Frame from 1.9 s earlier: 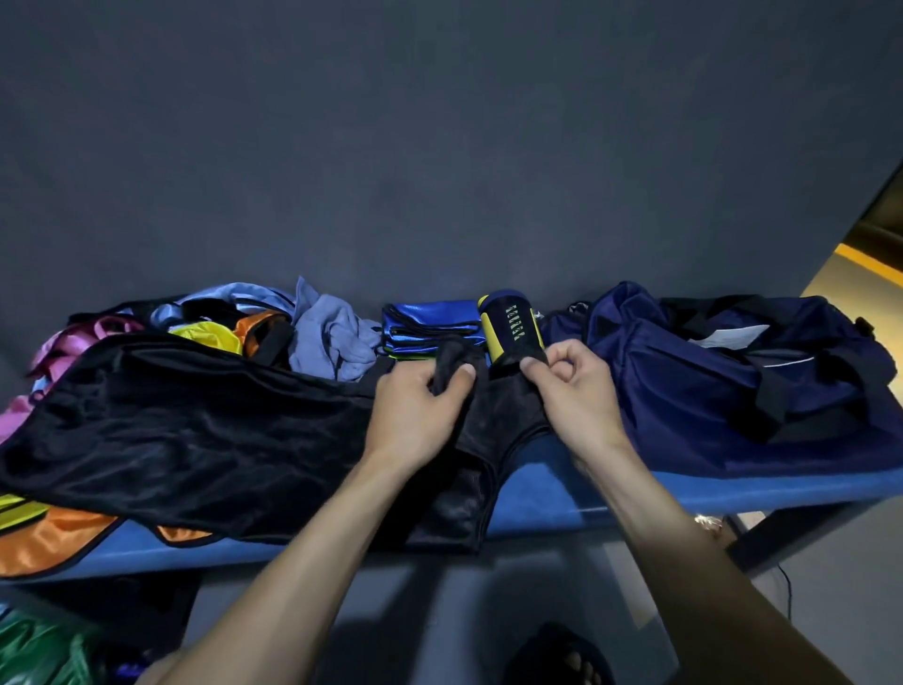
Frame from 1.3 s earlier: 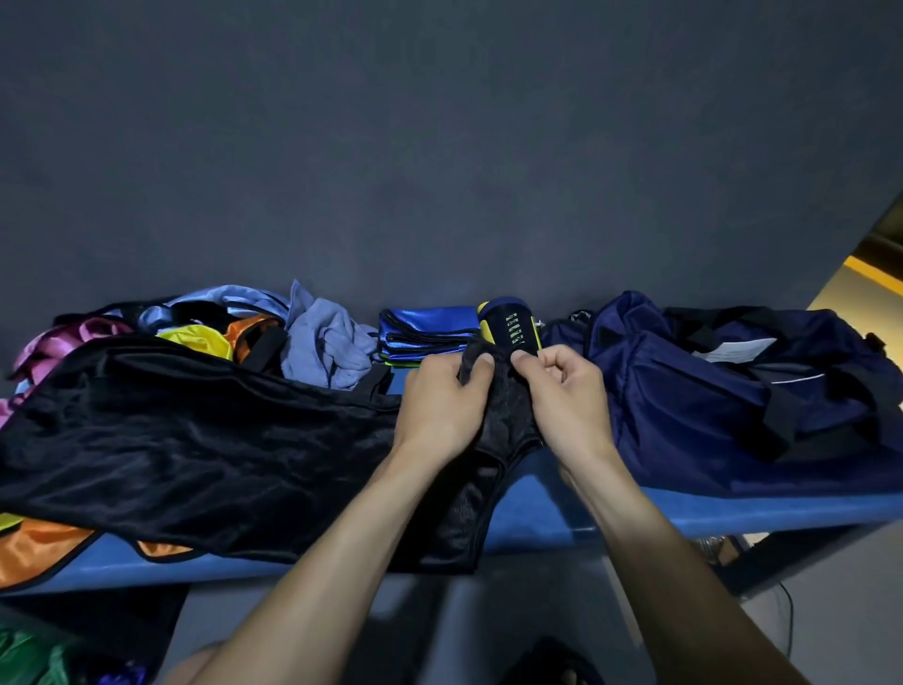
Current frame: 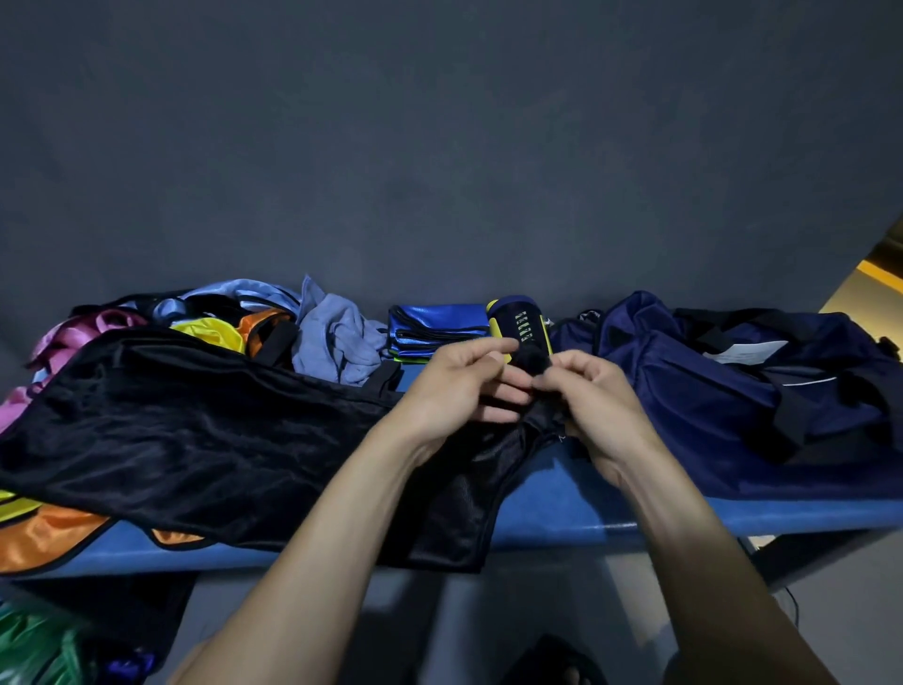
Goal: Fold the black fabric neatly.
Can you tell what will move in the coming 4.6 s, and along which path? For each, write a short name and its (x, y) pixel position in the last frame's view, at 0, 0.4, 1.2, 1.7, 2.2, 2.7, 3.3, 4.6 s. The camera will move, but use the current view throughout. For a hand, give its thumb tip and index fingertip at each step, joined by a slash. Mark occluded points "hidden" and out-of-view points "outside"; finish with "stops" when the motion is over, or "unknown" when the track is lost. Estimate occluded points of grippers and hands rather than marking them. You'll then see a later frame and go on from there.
black satin fabric bib: (261, 452) (278, 455) (293, 458) (430, 477) (495, 490) (449, 503) (384, 495) (375, 501)
left hand: (496, 361)/(525, 355) (447, 406)/(449, 397) (438, 402)/(430, 401) (455, 471)/(453, 423) (407, 464)/(417, 441) (339, 459)/(350, 428) (294, 494)/(297, 453) (259, 448)/(226, 476)
right hand: (530, 382)/(535, 376) (565, 401)/(580, 416) (589, 383)/(587, 404) (665, 340)/(676, 378) (712, 296)/(727, 335) (475, 298)/(493, 325) (272, 408)/(277, 435) (435, 426)/(451, 437)

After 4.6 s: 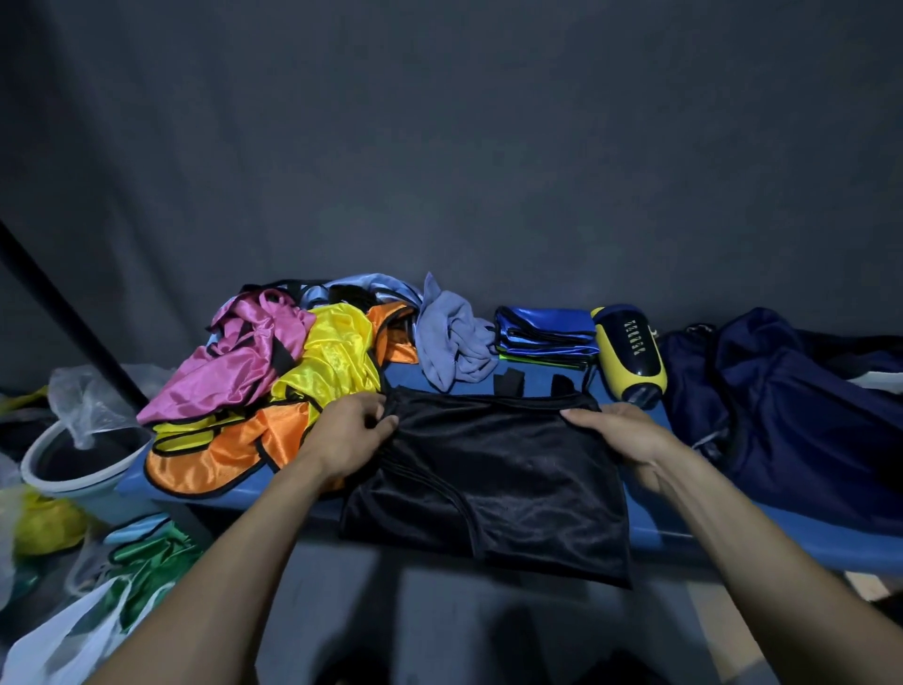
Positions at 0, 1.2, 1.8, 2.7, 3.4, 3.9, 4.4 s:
black satin fabric bib: (494, 480) (498, 477) (491, 484) (488, 487) (488, 491) (493, 462) (492, 459)
left hand: (393, 420)/(369, 440) (397, 422)/(378, 437) (398, 421)/(382, 437) (398, 422)/(388, 436) (398, 420)/(383, 435) (405, 400)/(391, 410) (467, 426)/(459, 391)
right hand: (554, 418)/(564, 431) (590, 393)/(589, 393) (552, 401)/(542, 389) (585, 356)/(589, 366) (546, 413)/(590, 419) (547, 386)/(562, 371) (523, 426)/(509, 396)

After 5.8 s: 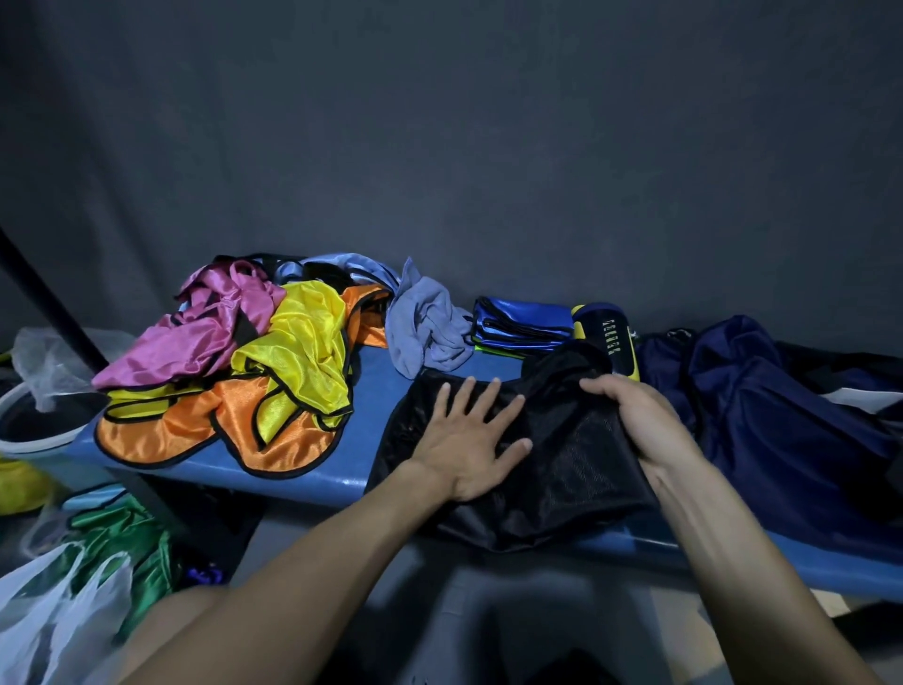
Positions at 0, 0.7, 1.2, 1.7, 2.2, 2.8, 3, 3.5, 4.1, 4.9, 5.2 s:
black satin fabric bib: (529, 459) (446, 454) (436, 447) (441, 464) (475, 368) (471, 407) (471, 413) stops
left hand: (526, 440)/(519, 393) (391, 423)/(395, 438) (403, 406)/(388, 403) (427, 409)/(392, 400) (446, 344)/(437, 288) (421, 450)/(440, 418) (430, 486)/(446, 412) (416, 503)/(436, 501) (444, 445)/(444, 462) (444, 400)/(427, 429) (437, 417)/(431, 413)
right hand: (578, 387)/(572, 382) (399, 403)/(416, 379) (424, 488)/(439, 426) (483, 415)/(510, 402) (522, 330)/(520, 308) (539, 467)/(505, 417) (555, 502)/(492, 441) (529, 509)/(517, 498) (518, 470)/(515, 470) (509, 433)/(535, 411) (503, 436)/(511, 436)

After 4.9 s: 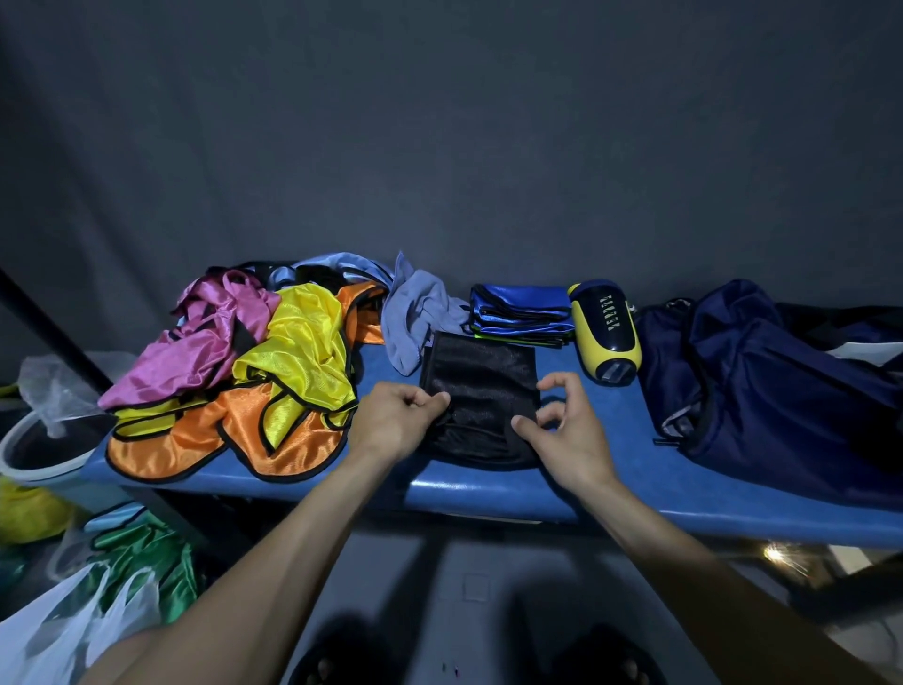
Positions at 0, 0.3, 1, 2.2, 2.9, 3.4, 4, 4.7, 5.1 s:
black satin fabric bib: (480, 401) (481, 404) (479, 408) (481, 427) (478, 430) (472, 438) (469, 445) (467, 438) (464, 434)
left hand: (447, 391)/(432, 421) (441, 408)/(435, 405) (433, 486)/(443, 438) (447, 403)/(409, 439) (450, 411)/(431, 423) (444, 398)/(432, 397) (425, 408)/(405, 422) (416, 418)/(416, 405) (411, 379)/(420, 423)
right hand: (514, 418)/(538, 393) (508, 421)/(516, 420) (520, 470)/(511, 435) (518, 412)/(544, 440) (521, 406)/(532, 434) (523, 423)/(520, 428) (516, 418)/(514, 431) (503, 399)/(519, 420) (493, 391)/(505, 413)

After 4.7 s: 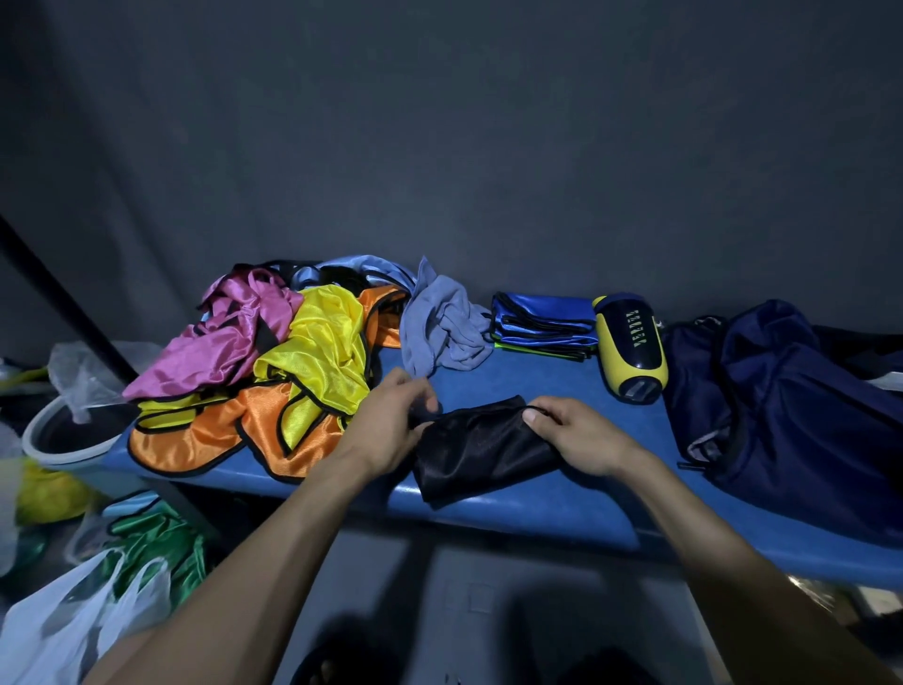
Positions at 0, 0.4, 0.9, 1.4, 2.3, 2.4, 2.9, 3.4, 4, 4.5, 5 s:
black satin fabric bib: (483, 449) (479, 442) (474, 440) (472, 447) (457, 439) (457, 437) (449, 447) (462, 453) (464, 464) (475, 463) (503, 437)
left hand: (431, 426)/(433, 413) (430, 387)/(436, 432) (449, 409)/(419, 432) (446, 418)/(421, 435) (435, 416)/(411, 422) (438, 413)/(418, 419) (445, 398)/(441, 384) (486, 506)/(457, 411) (447, 449)/(463, 427) (444, 450)/(443, 443) (472, 436)/(464, 435)
right hand: (522, 411)/(537, 434) (512, 403)/(522, 425) (513, 405)/(510, 419) (512, 406)/(505, 412) (508, 390)/(491, 387) (512, 392)/(500, 387) (453, 431)/(435, 409) (490, 415)/(472, 389) (494, 431)/(497, 425) (494, 430)/(491, 422) (515, 387)/(504, 375)

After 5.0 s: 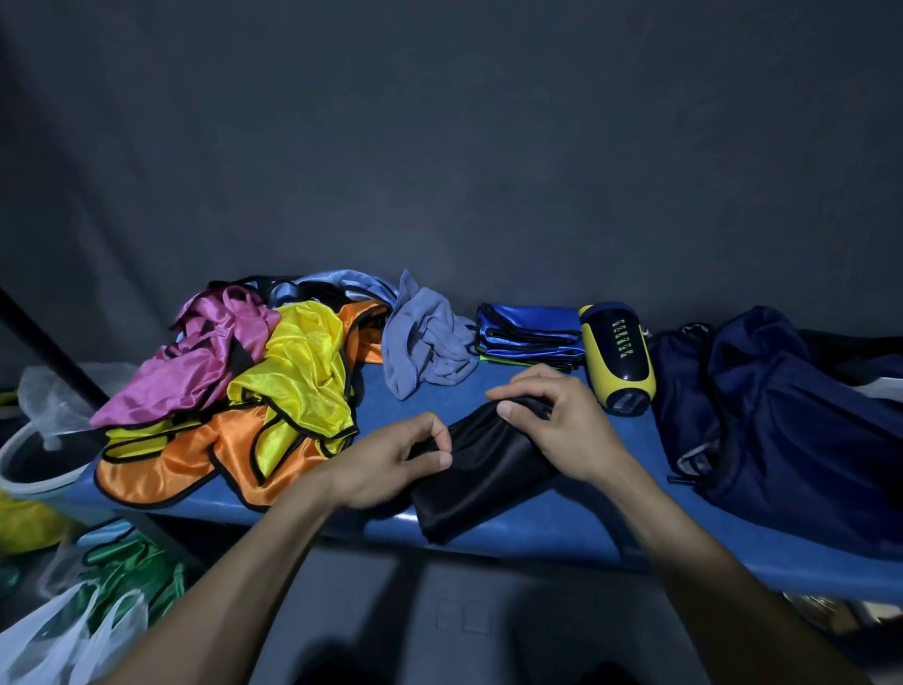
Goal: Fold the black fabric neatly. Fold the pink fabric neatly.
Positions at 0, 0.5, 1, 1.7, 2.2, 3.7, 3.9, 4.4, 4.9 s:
black satin fabric bib: (481, 468) (516, 418) (538, 300) (530, 319) (523, 318) (523, 310) stops
pink satin fabric bib: (192, 360) (192, 360) (192, 360) (192, 360) (192, 360) (307, 329) (391, 371) (450, 404) (475, 439)
left hand: (457, 457)/(448, 456) (484, 387)/(486, 387) (505, 279)/(514, 282) (524, 312)/(526, 305) (512, 308)/(510, 302) (287, 317)/(286, 300) (315, 318)/(315, 311) (364, 330)/(354, 287) (382, 351)/(362, 321)
right hand: (501, 405)/(489, 393) (553, 385)/(546, 376) (575, 269)/(570, 275) (544, 305)/(550, 301) (517, 329)/(541, 308) (271, 450)/(273, 430) (336, 411)/(329, 401) (531, 368)/(472, 378) (576, 358)/(534, 369)

